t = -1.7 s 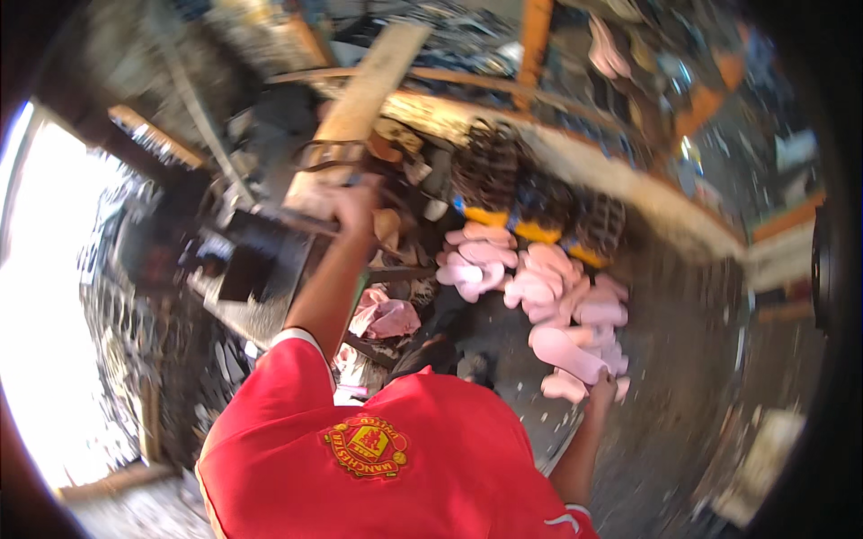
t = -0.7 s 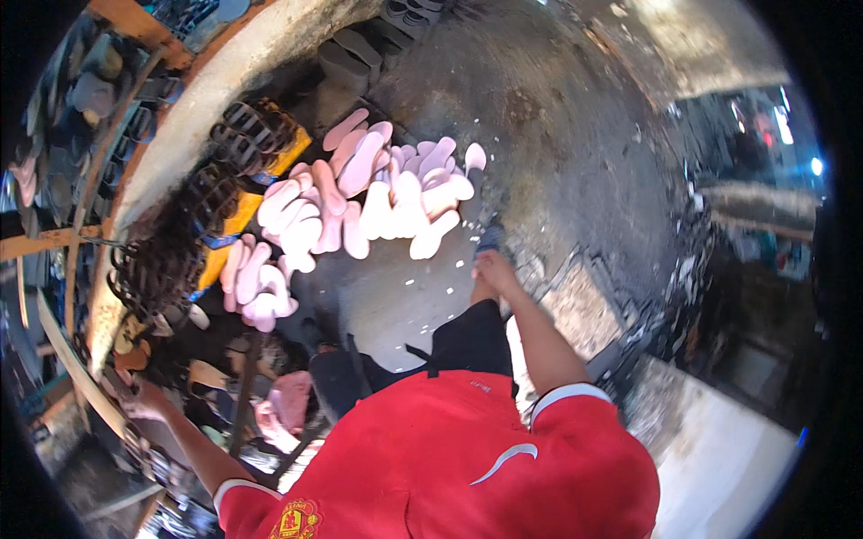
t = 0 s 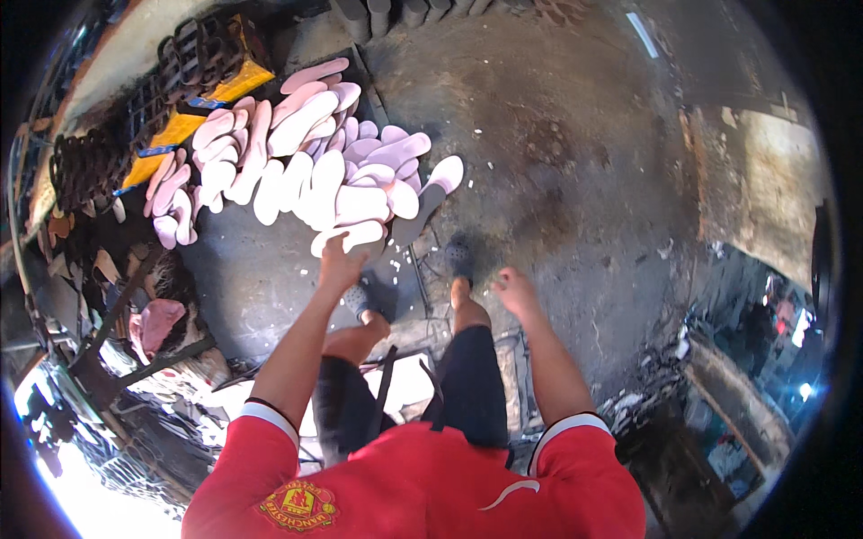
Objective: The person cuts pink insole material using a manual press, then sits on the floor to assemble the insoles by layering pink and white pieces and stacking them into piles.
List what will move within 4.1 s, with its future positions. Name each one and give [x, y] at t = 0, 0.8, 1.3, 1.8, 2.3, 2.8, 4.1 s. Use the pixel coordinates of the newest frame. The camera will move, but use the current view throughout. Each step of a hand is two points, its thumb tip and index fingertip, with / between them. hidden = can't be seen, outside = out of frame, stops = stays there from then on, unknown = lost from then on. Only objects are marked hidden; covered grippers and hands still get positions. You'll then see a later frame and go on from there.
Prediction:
stack of pink insoles: hidden hidden hidden [348, 251] [347, 250] [475, 191] [496, 173]
left hand: [363, 255]/[344, 233] [438, 180]/[421, 161] [360, 171]/[324, 169] [336, 249]/[344, 265] [341, 256]/[347, 244] [451, 199]/[455, 163] [363, 183]/[341, 168]
right hand: [493, 286]/[502, 274] [493, 234]/[493, 222] [440, 189]/[439, 178] [366, 205]/[348, 180] [368, 247]/[363, 221] [488, 204]/[496, 185] [495, 175]/[519, 163]

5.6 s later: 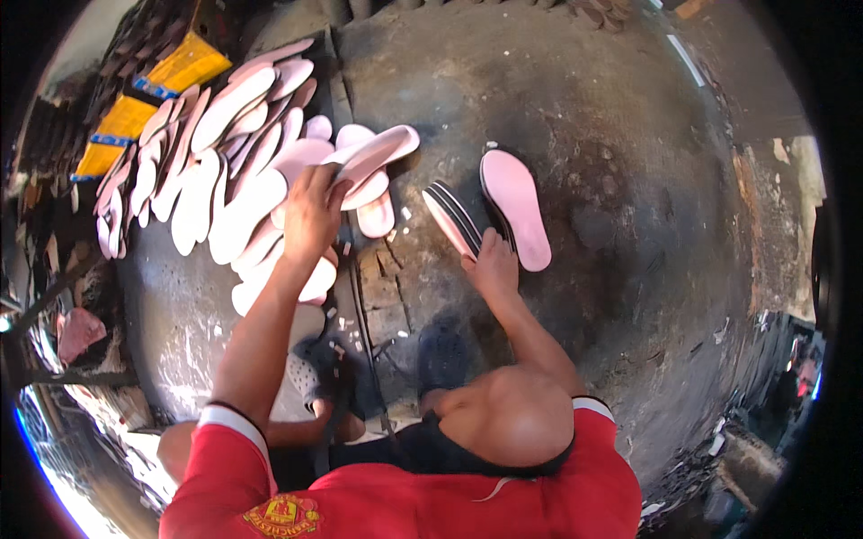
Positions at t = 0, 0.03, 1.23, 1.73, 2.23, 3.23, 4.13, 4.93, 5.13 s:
stack of pink insoles: [514, 209] [514, 209] [514, 209] [514, 209] [498, 205] [529, 197] stops
stack of pink insoles: [453, 220] [453, 215] [468, 275] [454, 222] [458, 207] [488, 192] stops
stack of pink insoles: hidden hidden hidden hidden hidden [387, 156] [328, 168] [405, 251] [446, 299]
left hand: [339, 190]/[333, 178] [339, 177]/[327, 165] [441, 287]/[457, 253] [435, 233]/[424, 205] [457, 215]/[436, 216] [337, 190]/[265, 156] [252, 183]/[228, 157] [328, 210]/[352, 200] [427, 310]/[428, 263]
right hand: [463, 252]/[488, 227] [464, 251]/[490, 226] [455, 292]/[480, 264] [490, 213]/[522, 165] [508, 209]/[508, 213] [387, 187]/[401, 180] [361, 197]/[375, 160] [430, 289]/[455, 236] [467, 319]/[480, 286]

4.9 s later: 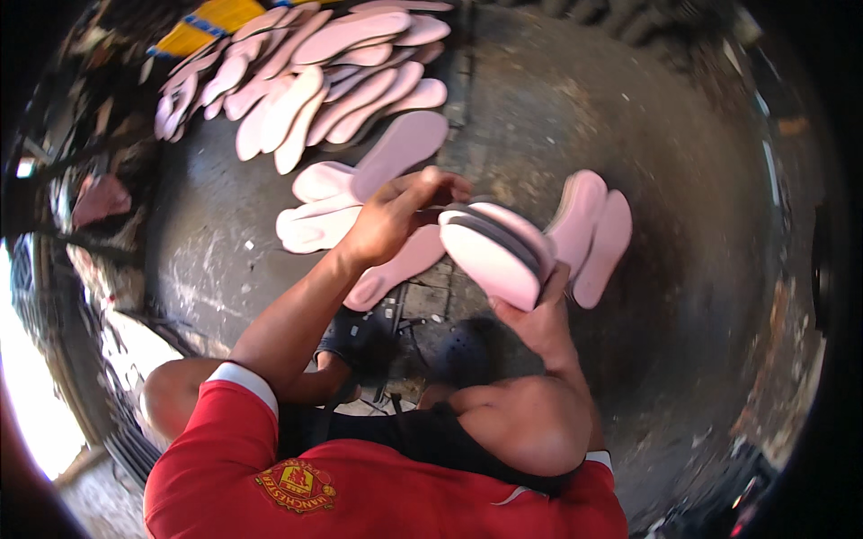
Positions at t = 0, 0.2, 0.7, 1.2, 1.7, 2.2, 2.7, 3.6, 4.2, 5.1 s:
stack of pink insoles: [496, 253] [496, 310] [506, 310] [525, 326] [592, 261] [591, 204] [601, 211] stops
stack of pink insoles: hidden hidden hidden hidden hidden hidden [477, 219] [468, 200] [473, 258] [508, 298]
left hand: [441, 182]/[462, 182] [475, 313]/[495, 269] [482, 307]/[505, 280] [521, 340]/[554, 308] [563, 250]/[551, 219] [446, 234]/[447, 182] [397, 182]/[369, 137] [420, 191]/[422, 183] [430, 229]/[433, 205] [491, 304]/[512, 272]
right hand: [494, 297]/[536, 257] [502, 336]/[528, 311] [510, 328]/[544, 314] [510, 330]/[548, 310] [636, 285]/[643, 259] [637, 229]/[633, 228] [468, 227]/[469, 215] [452, 242]/[458, 221] [469, 304]/[485, 252] [501, 312]/[537, 292]

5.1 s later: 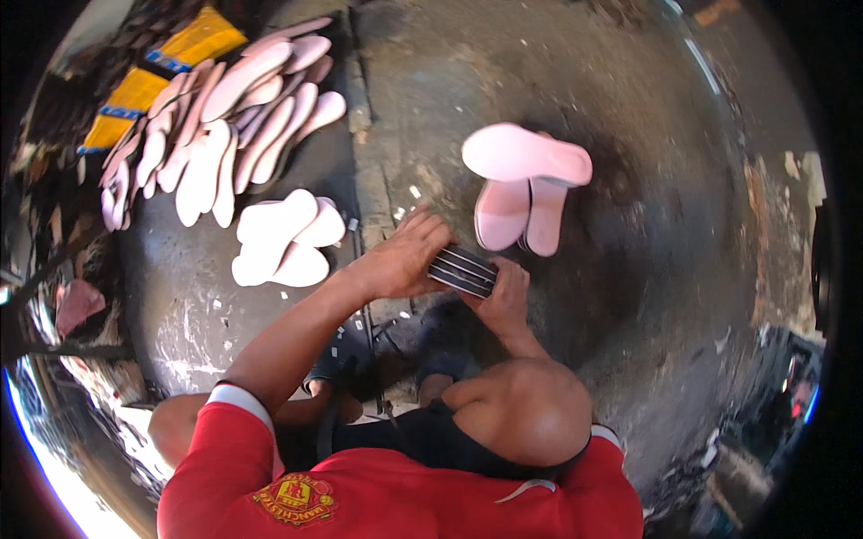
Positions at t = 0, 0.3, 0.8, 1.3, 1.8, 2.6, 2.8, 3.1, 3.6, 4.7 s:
stack of pink insoles: [461, 271] [453, 268] [482, 265] [521, 203] [520, 200] [530, 207] [531, 203] [540, 198] [522, 194] [522, 194]
left hand: [443, 282]/[452, 245] [427, 275]/[435, 235] [489, 279]/[481, 225] [482, 199]/[467, 191] [443, 168]/[432, 178] [460, 183]/[448, 183] [467, 193]/[463, 189] [463, 171]/[444, 167] [374, 153]/[350, 126] [370, 236]/[385, 206]
right hand: [462, 286]/[490, 255] [464, 291]/[490, 261] [536, 249]/[544, 214] [583, 209]/[566, 213] [574, 110]/[566, 112] [599, 188]/[598, 193] [578, 208]/[569, 211] [590, 187]/[578, 188] [631, 170]/[633, 167] [386, 188]/[415, 149]

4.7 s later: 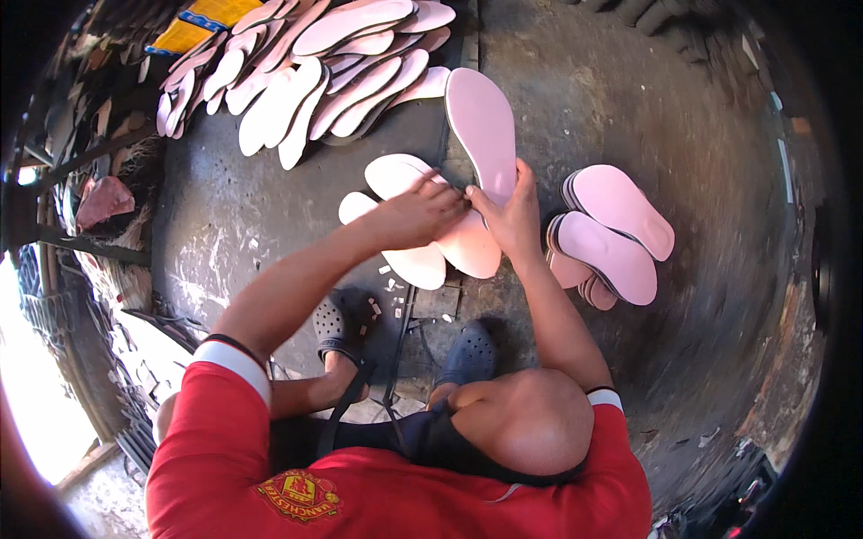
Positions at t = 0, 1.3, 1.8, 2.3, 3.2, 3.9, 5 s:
stack of pink insoles: [483, 135] [475, 176] [641, 241] [645, 251] stops
stack of pink insoles: [425, 222] [376, 171] [374, 177] [528, 248] [607, 226] stops
left hand: [440, 231]/[465, 206] [365, 210]/[342, 189] [367, 211]/[342, 199] [473, 238]/[495, 196] [284, 128]/[260, 76] [398, 133]/[398, 96] [312, 179]/[309, 149]
right hand: [474, 190]/[516, 161] [481, 213]/[501, 210] [647, 245]/[652, 247] [535, 280]/[557, 253] [580, 318]/[563, 314] [424, 183]/[459, 158] [320, 173]/[365, 137]

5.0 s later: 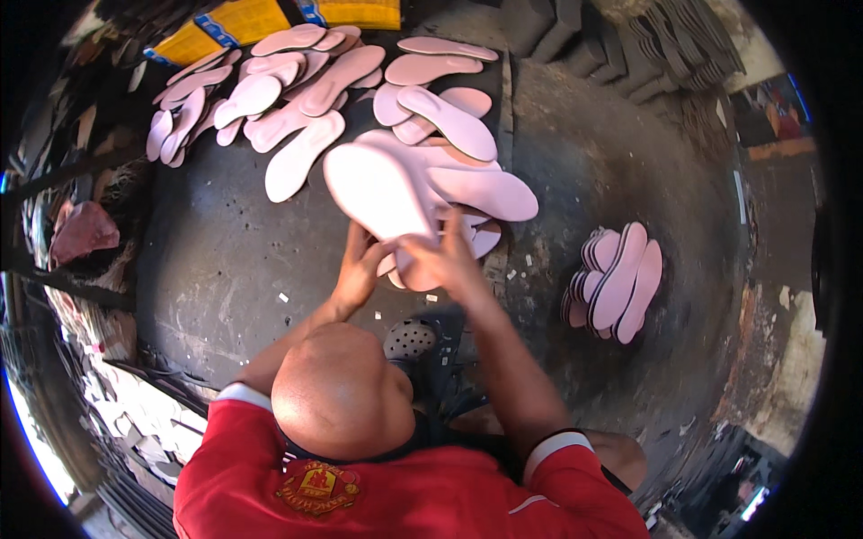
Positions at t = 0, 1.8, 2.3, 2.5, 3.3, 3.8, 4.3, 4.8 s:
stack of pink insoles: [383, 202] [535, 294] [530, 295] [527, 285] [658, 259] stops
stack of pink insoles: hidden hidden hidden hidden hidden [493, 241] [538, 215] [521, 250]
single pink insole: [448, 121] [448, 121] [448, 121] [448, 121] [448, 121] [448, 121] [448, 121] [465, 123]
left hand: [391, 242]/[378, 207] [511, 293]/[545, 274] [504, 291]/[536, 268] [497, 290]/[520, 253] [457, 144]/[443, 128] [437, 243]/[430, 222] [501, 204]/[494, 190] [432, 152]/[435, 123]
right hand: [403, 237]/[436, 203] [507, 314]/[539, 306] [503, 318]/[538, 304] [512, 322]/[544, 304] [658, 289]/[652, 288] [481, 250]/[489, 249] [520, 221]/[525, 212] [506, 275]/[529, 278]

